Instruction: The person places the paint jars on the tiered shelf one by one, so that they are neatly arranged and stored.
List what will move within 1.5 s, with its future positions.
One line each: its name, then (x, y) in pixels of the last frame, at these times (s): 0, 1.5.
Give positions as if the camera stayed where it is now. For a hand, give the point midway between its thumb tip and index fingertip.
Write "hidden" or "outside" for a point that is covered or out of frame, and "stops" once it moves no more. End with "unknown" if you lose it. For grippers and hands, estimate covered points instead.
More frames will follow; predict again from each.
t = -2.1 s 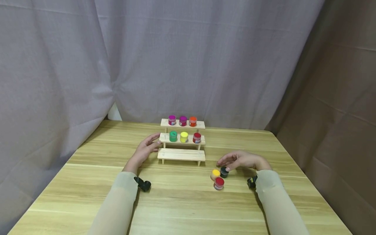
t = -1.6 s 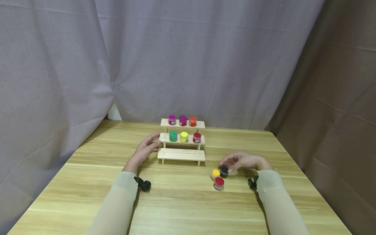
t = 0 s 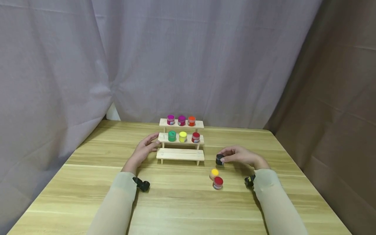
black paint jar: (220, 160) (189, 147)
right hand: (226, 157) (196, 145)

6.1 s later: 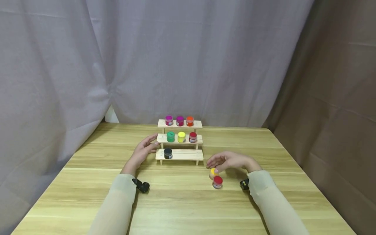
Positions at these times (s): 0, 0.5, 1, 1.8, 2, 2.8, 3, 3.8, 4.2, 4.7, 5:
golden yellow paint jar: (213, 173) (213, 173) (211, 171) (210, 171) (210, 171) (208, 166) (205, 164) (193, 158) (188, 155) (183, 153) (182, 153)
right hand: (217, 167) (218, 171) (216, 169) (216, 170) (216, 170) (214, 164) (212, 162) (199, 156) (194, 153) (189, 151) (188, 152)

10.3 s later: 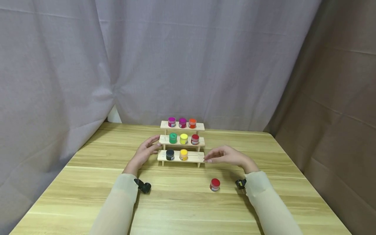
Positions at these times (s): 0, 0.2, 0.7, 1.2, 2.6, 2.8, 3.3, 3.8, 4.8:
red paint jar: (215, 185) (215, 185) (215, 185) (213, 183) (211, 178) (211, 177) (210, 171) (206, 163) (197, 157)
right hand: (213, 160) (216, 167) (220, 178) (220, 180) (217, 176) (217, 175) (216, 170) (213, 163) (203, 156)

